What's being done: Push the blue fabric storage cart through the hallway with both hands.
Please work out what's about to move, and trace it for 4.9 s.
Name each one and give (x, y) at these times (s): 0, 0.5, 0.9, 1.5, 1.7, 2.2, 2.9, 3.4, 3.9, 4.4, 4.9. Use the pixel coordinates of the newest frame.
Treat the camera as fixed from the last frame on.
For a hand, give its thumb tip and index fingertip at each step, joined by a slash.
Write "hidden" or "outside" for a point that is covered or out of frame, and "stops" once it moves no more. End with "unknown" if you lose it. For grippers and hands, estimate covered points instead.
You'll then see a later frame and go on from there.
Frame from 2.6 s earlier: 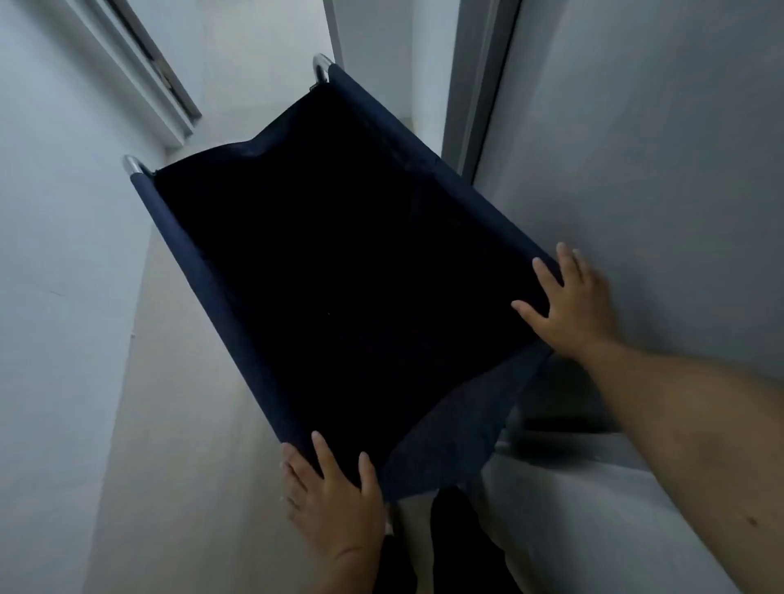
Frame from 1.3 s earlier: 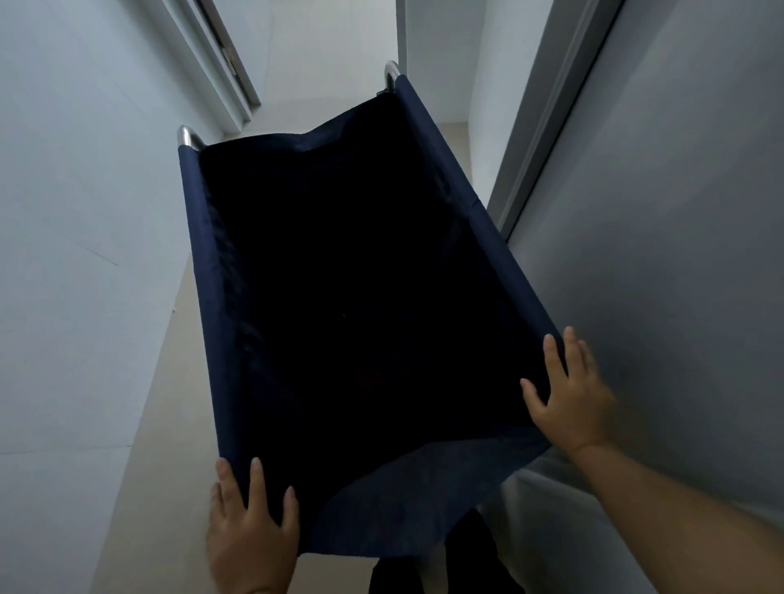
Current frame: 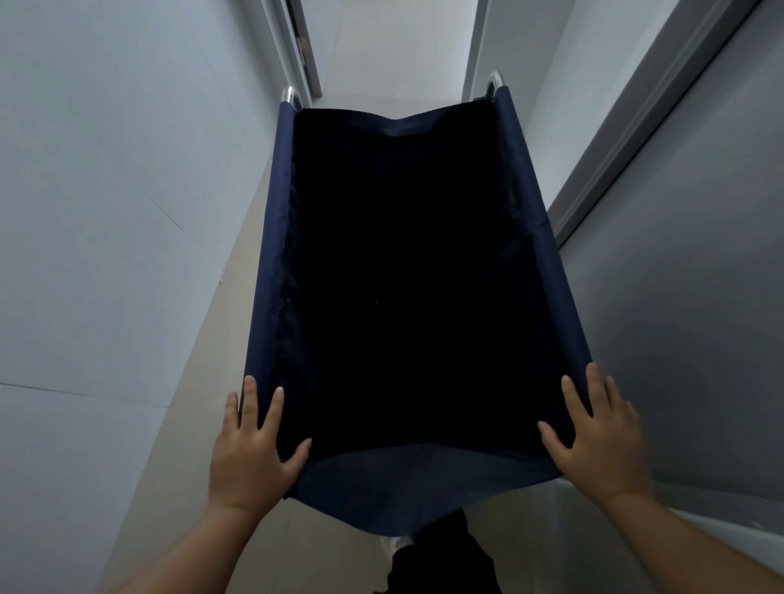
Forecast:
blue fabric storage cart: (404, 294) (402, 263) (401, 233) (395, 186) (391, 173) (378, 145) (362, 116) (359, 92) (363, 67) (370, 45) (373, 27)
left hand: (308, 442)/(282, 396) (305, 394)/(276, 357) (306, 356)/(277, 323) (311, 297)/(279, 272) (309, 281)/(277, 254) (299, 242)/(270, 224) (284, 201)/(263, 189) (283, 169)/(263, 162) (290, 141)/(271, 133) (298, 121)/(279, 108) (304, 100)/(286, 87)
right hand: (545, 425)/(567, 391) (527, 383)/(551, 357) (517, 344)/(539, 325) (504, 277)/(521, 263) (498, 261)/(515, 246) (477, 230)/(497, 221) (451, 193)/(473, 195) (439, 166)/(461, 173) (439, 134)/(460, 143) (442, 108)/(461, 115) (443, 86)/(461, 94)

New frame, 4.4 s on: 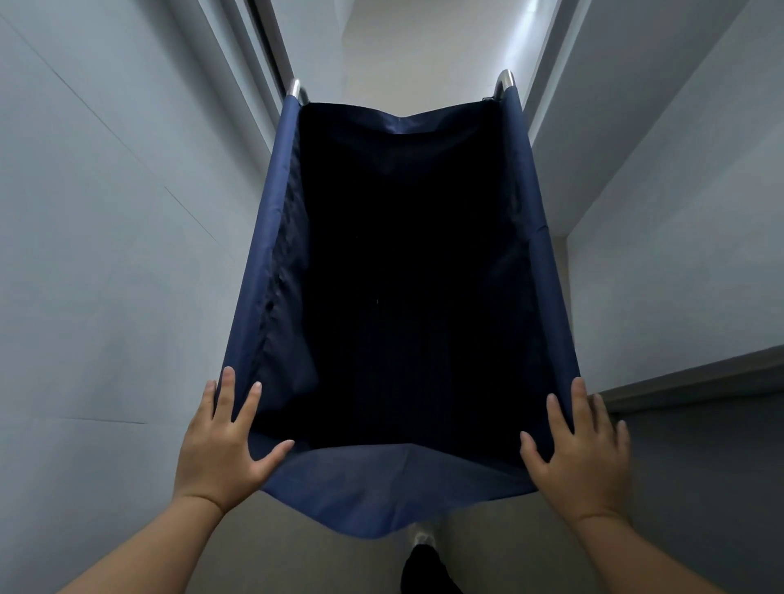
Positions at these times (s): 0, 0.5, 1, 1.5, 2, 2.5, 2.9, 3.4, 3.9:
blue fabric storage cart: (402, 294) (405, 254) (405, 214) (400, 179) (395, 147) (394, 113) (395, 87) (395, 59) (392, 32)
left hand: (288, 439)/(260, 389) (299, 385)/(272, 341) (309, 328)/(285, 297) (307, 281)/(286, 263) (304, 233)/(286, 227) (306, 186)/(290, 192) (310, 156)/(294, 166) (316, 122)/(296, 135) (319, 84)/(301, 101)
right hand: (528, 439)/(551, 420) (524, 381)/(546, 367) (518, 329)/(541, 318) (502, 288)/(526, 282) (486, 246)/(512, 242) (480, 200)/(503, 199) (477, 168)/(498, 167) (470, 128)/(489, 131) (464, 99)/(484, 100)

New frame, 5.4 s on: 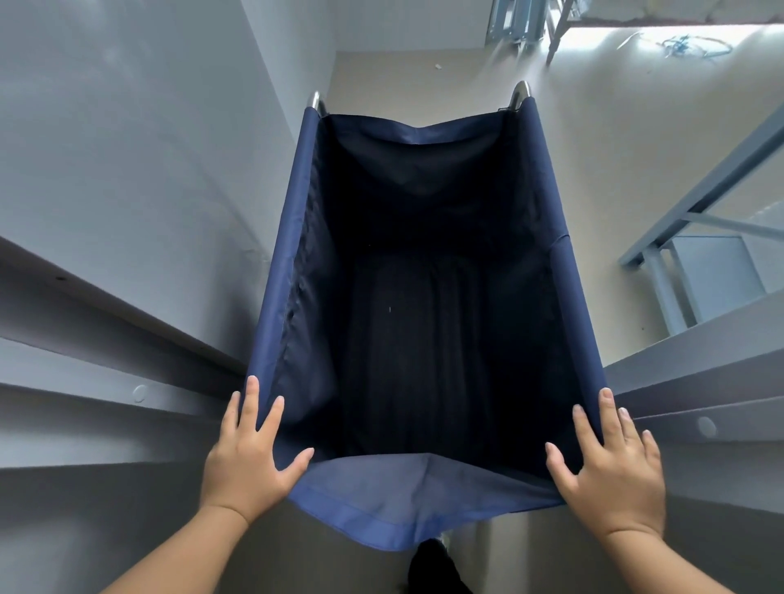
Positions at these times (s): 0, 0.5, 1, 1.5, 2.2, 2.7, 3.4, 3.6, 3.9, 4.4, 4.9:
blue fabric storage cart: (423, 304) (430, 261) (428, 223) (425, 183) (419, 136) (423, 106) (429, 65) (428, 56) (429, 44) (427, 21) (429, 2)
left hand: (309, 439)/(282, 414) (324, 379)/(295, 365) (333, 328)/(306, 325) (334, 277)/(311, 284) (336, 230)/(317, 224) (342, 194)/(323, 189) (356, 130)/(333, 144) (360, 122)/(335, 133) (361, 119)/(340, 117) (366, 89)/(346, 87) (371, 68)/(351, 65)
right hand: (560, 443)/(587, 419) (556, 385)/(579, 365) (548, 334)/(573, 319) (536, 284)/(559, 278) (517, 221)/(540, 218) (514, 183)/(534, 180) (512, 131)/(529, 131) (511, 120)/(526, 120) (509, 101)/(524, 102) (506, 74)/(524, 73) (505, 53)/(525, 50)

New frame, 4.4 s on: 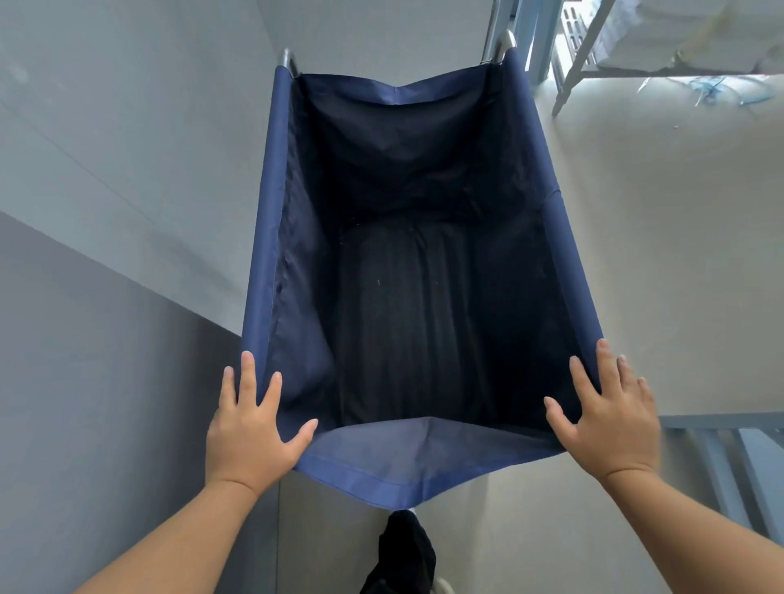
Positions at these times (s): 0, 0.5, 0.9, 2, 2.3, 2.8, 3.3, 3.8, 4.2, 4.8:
blue fabric storage cart: (410, 268) (412, 216) (414, 176) (407, 84) (405, 67) (398, 36) (399, 12) (400, 3) (398, 0) (393, 2)
left hand: (311, 420)/(278, 383) (319, 356)/(286, 325) (325, 306)/(291, 280) (332, 192)/(299, 175) (330, 169)/(300, 154) (327, 130)/(302, 119) (333, 77)/(307, 98) (338, 68)/(311, 92) (341, 69)/(313, 92) (333, 72)/(308, 93)
right hand: (556, 395)/(581, 368) (548, 327)/(577, 305) (540, 275)/(566, 257) (515, 165)/(536, 155) (506, 142)/(528, 135) (495, 110)/(517, 104) (491, 85)/(513, 82) (492, 66)/(511, 66) (492, 59)/(510, 60) (485, 58)/(503, 60)

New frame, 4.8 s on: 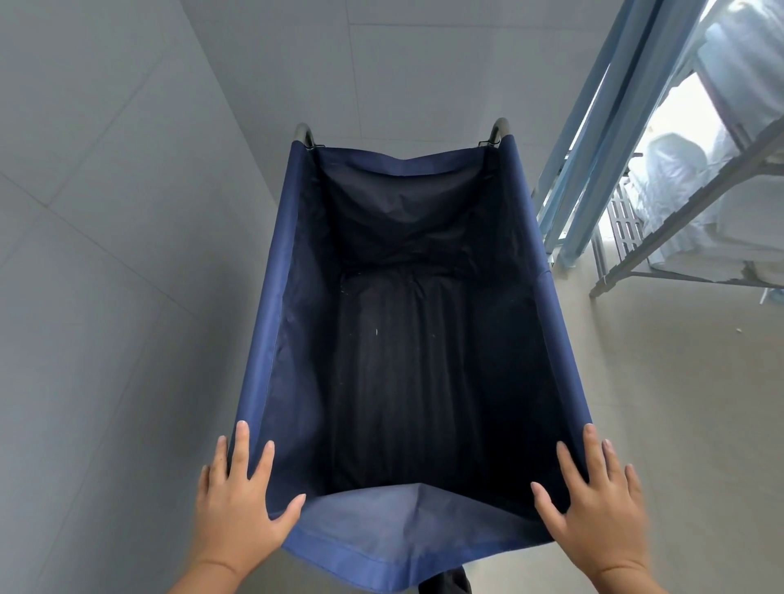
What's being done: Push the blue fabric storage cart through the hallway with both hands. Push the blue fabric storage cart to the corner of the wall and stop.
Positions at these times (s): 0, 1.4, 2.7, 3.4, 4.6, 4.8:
blue fabric storage cart: (408, 338) (382, 286) (317, 246) (326, 247) (279, 249) (270, 247)
left hand: (301, 486)/(267, 465) (296, 420)/(259, 409) (242, 391)/(194, 358) (230, 356)/(172, 358) (206, 329)/(154, 328) (199, 321)/(149, 322)
right hand: (542, 488)/(567, 463) (512, 391)/(530, 374) (167, 257)/(168, 225) (177, 276)/(176, 256) (166, 256)/(166, 234) (163, 251)/(163, 230)

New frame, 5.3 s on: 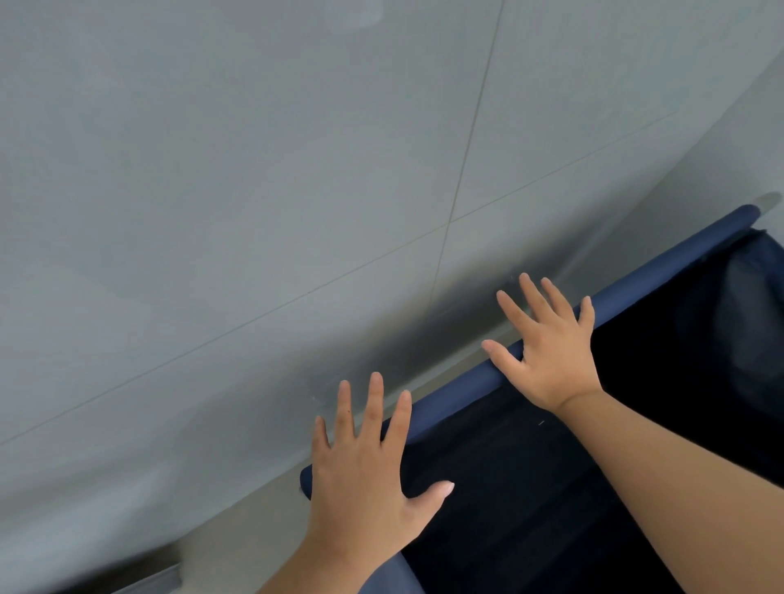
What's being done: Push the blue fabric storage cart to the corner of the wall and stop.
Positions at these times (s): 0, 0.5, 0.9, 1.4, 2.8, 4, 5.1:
blue fabric storage cart: (652, 512) (639, 506) (629, 500) (618, 490) (643, 491) (639, 494) (638, 479)
left hand: (450, 478)/(399, 398) (441, 473)/(392, 396) (438, 461)/(390, 385) (431, 453)/(383, 378) (401, 526)/(406, 416) (393, 542)/(404, 431) (373, 524)/(389, 419)
right hand: (486, 338)/(500, 300) (477, 333)/(491, 294) (474, 325)/(489, 285) (469, 318)/(484, 276) (499, 284)/(562, 279) (473, 279)/(548, 275) (493, 263)/(544, 267)

